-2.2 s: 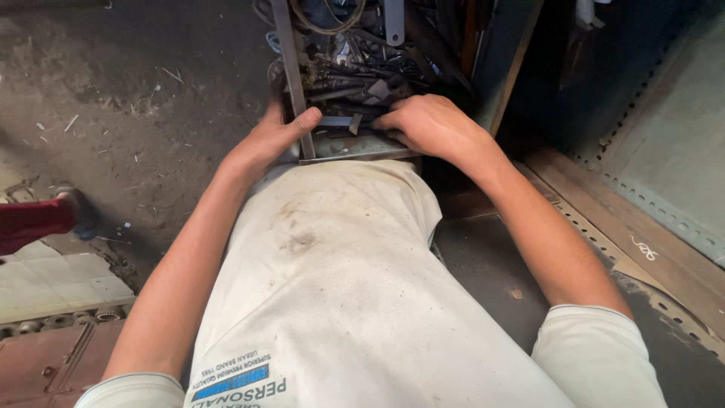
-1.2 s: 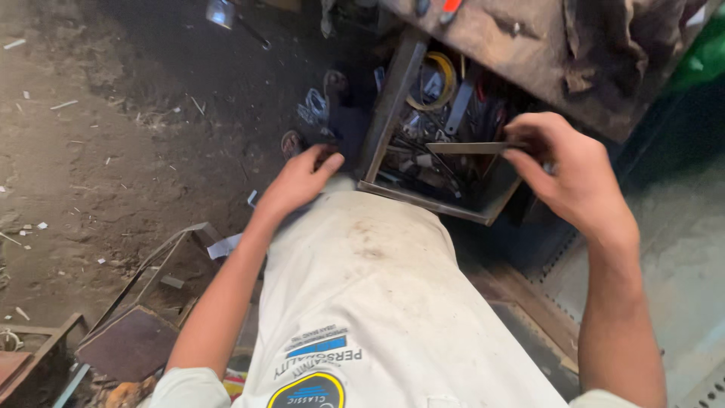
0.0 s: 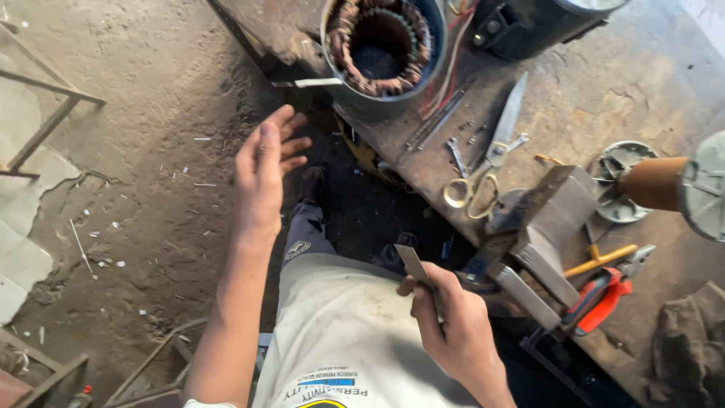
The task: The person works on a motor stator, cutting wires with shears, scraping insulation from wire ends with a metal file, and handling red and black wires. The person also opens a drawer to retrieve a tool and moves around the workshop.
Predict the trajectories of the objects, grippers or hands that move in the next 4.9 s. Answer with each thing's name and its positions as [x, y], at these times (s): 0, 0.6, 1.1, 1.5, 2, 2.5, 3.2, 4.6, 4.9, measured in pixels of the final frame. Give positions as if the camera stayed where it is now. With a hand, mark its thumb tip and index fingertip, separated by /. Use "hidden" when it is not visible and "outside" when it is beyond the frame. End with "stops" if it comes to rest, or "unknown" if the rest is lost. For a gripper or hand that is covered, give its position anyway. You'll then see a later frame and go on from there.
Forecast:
flat metal file blade: [424, 279] [335, 101] [325, 92] [322, 83] [304, 83] [301, 106] [369, 144] [362, 166] [346, 136]
left hand: [264, 125]/[288, 110] [291, 72]/[328, 75] [295, 77]/[336, 81] [265, 56]/[334, 70] [251, 46]/[334, 74] [251, 55]/[331, 78] [344, 82]/[363, 80] [343, 102]/[367, 98] [344, 95]/[371, 100]
right hand: [420, 293]/[419, 265] [342, 125]/[338, 85] [340, 128]/[331, 87] [337, 119]/[328, 76] [323, 124]/[311, 75] [316, 130]/[312, 96] [352, 140]/[391, 144] [359, 170]/[368, 164] [344, 135]/[347, 139]

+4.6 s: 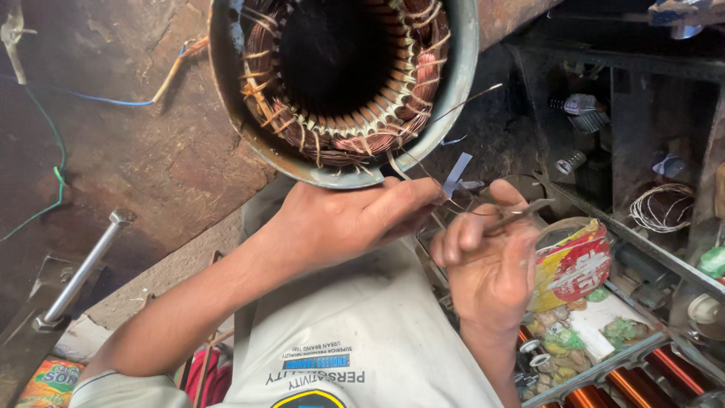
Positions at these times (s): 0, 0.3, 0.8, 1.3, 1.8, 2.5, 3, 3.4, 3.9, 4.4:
flat metal file blade: [510, 216] [451, 213] [454, 194] [450, 226] [429, 224] [479, 252] [472, 222] [490, 225] [489, 226] [500, 267]
left hand: [416, 215]/[433, 188] [401, 203]/[433, 179] [399, 197]/[433, 171] [403, 218]/[428, 179] [382, 220]/[420, 192] [404, 226]/[409, 197] [396, 206]/[411, 193] [408, 209]/[407, 185] [404, 208]/[393, 185] [413, 224]/[418, 186]
right hand: [528, 240]/[498, 192] [466, 235]/[443, 197] [470, 222]/[448, 185] [425, 242]/[460, 213] [409, 215]/[447, 217] [436, 244]/[488, 225] [484, 230]/[476, 197] [521, 247]/[501, 191] [495, 246]/[494, 201] [508, 288]/[487, 249]

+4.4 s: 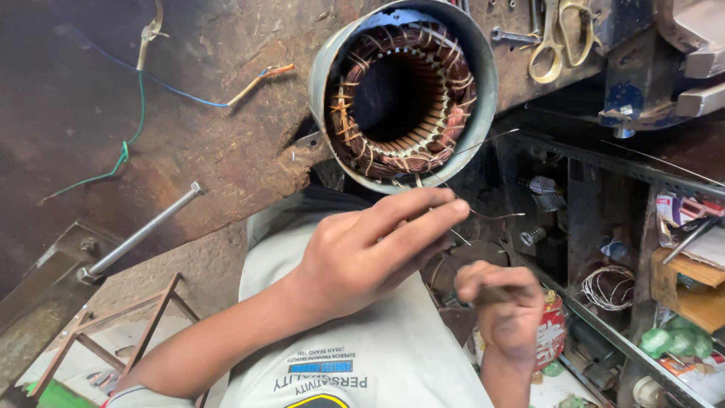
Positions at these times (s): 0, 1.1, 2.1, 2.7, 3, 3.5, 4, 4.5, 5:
flat metal file blade: [498, 295] [493, 261] [502, 272] [466, 269] [452, 251] [455, 266] [434, 266] [458, 264] [448, 265]
left hand: [440, 241]/[454, 207] [407, 242]/[443, 231] [427, 242]/[449, 228] [436, 235]/[459, 224] [432, 229]/[457, 220] [425, 247]/[462, 225] [417, 252]/[455, 230] [400, 244]/[451, 234] [409, 242]/[448, 226]
right hand: [505, 313]/[487, 279] [482, 257]/[522, 261] [479, 280]/[502, 258] [505, 277]/[475, 233] [479, 261]/[456, 234] [437, 281]/[485, 256] [421, 279]/[461, 263] [440, 244]/[472, 257] [419, 262]/[460, 270]

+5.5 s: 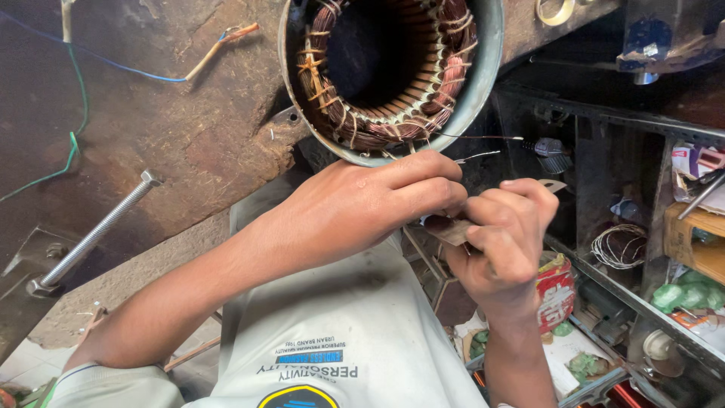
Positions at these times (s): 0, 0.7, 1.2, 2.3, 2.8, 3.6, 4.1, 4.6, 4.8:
flat metal file blade: [455, 232] [508, 242] [486, 253] [432, 228] [464, 222] [467, 234] [441, 219] [479, 251] [498, 266]
left hand: [411, 216]/[451, 195] [428, 215]/[454, 189] [447, 220]/[462, 184] [391, 219]/[455, 189] [402, 215]/[460, 195] [411, 215]/[457, 195] [420, 214]/[449, 187] [408, 215]/[448, 190] [375, 199]/[385, 162]
right hand: [433, 225]/[467, 235] [517, 246]/[497, 224] [492, 263]/[484, 214] [432, 243]/[463, 225] [474, 220]/[466, 213] [427, 234]/[500, 231] [452, 215]/[480, 205] [495, 242]/[495, 227] [505, 287]/[494, 252]

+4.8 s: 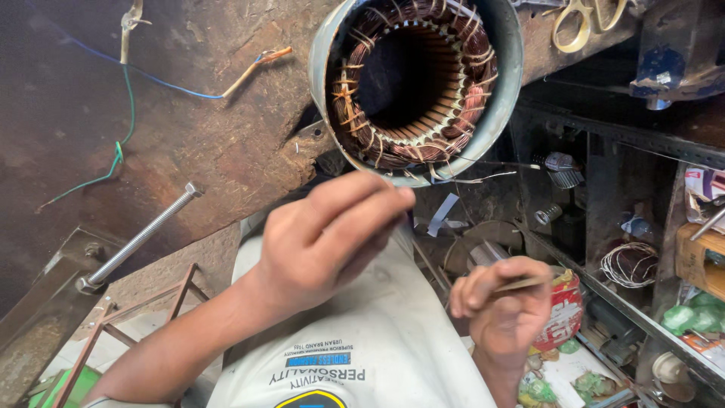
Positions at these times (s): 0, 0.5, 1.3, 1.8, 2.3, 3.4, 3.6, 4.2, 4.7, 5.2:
flat metal file blade: [515, 284] [488, 198] [467, 186] [498, 177] [420, 177] [493, 196] [443, 111] [508, 225] [440, 201] [477, 221]
left hand: [403, 214]/[417, 181] [382, 220]/[413, 198] [339, 132]/[334, 80] [334, 117]/[346, 96] [362, 121]/[369, 109] [359, 119]/[381, 105] [354, 132]/[371, 122] [369, 142]/[374, 135] stops
right hand: [522, 306]/[511, 271] [483, 203]/[486, 184] [412, 177]/[489, 159] [498, 179]/[496, 158] [416, 196]/[433, 168] [504, 188]/[502, 168] [466, 114]/[453, 91] [526, 205]/[529, 198] [452, 193]/[471, 184] [460, 208]/[506, 203]

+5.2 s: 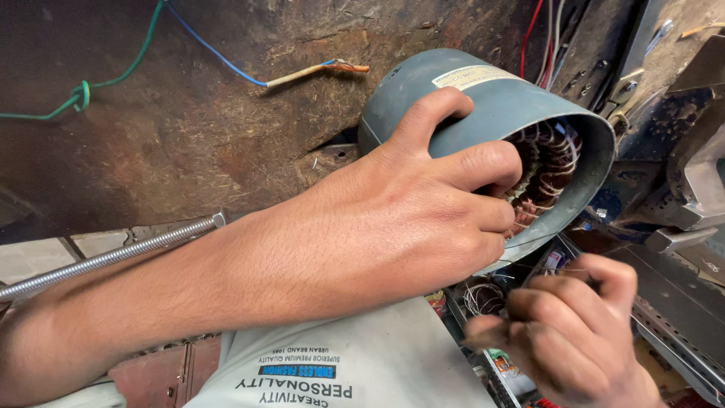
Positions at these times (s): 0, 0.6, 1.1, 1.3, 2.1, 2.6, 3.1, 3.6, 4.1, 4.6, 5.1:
flat metal file blade: [489, 337] [472, 289] [484, 303] [496, 357] [457, 309] [536, 352] [525, 334] [507, 333] outside [546, 357] [492, 335]
left hand: [457, 267]/[456, 251] [461, 270]/[468, 259] [452, 275]/[450, 272] [447, 273]/[445, 270] [450, 274]/[447, 269] [474, 383]/[444, 329] [432, 321]/[433, 317] [437, 345]/[427, 317] [450, 402]/[451, 383] [415, 317]/[410, 291] [369, 295]/[372, 266]
right hand: [471, 312]/[525, 337] [464, 297]/[500, 295] [478, 290]/[505, 296] [465, 309]/[519, 326] [462, 312]/[500, 311] [532, 346]/[542, 321] [512, 347]/[521, 321] [505, 347]/[505, 322] outside/[513, 366] [523, 336]/[495, 294] [452, 303]/[465, 281]

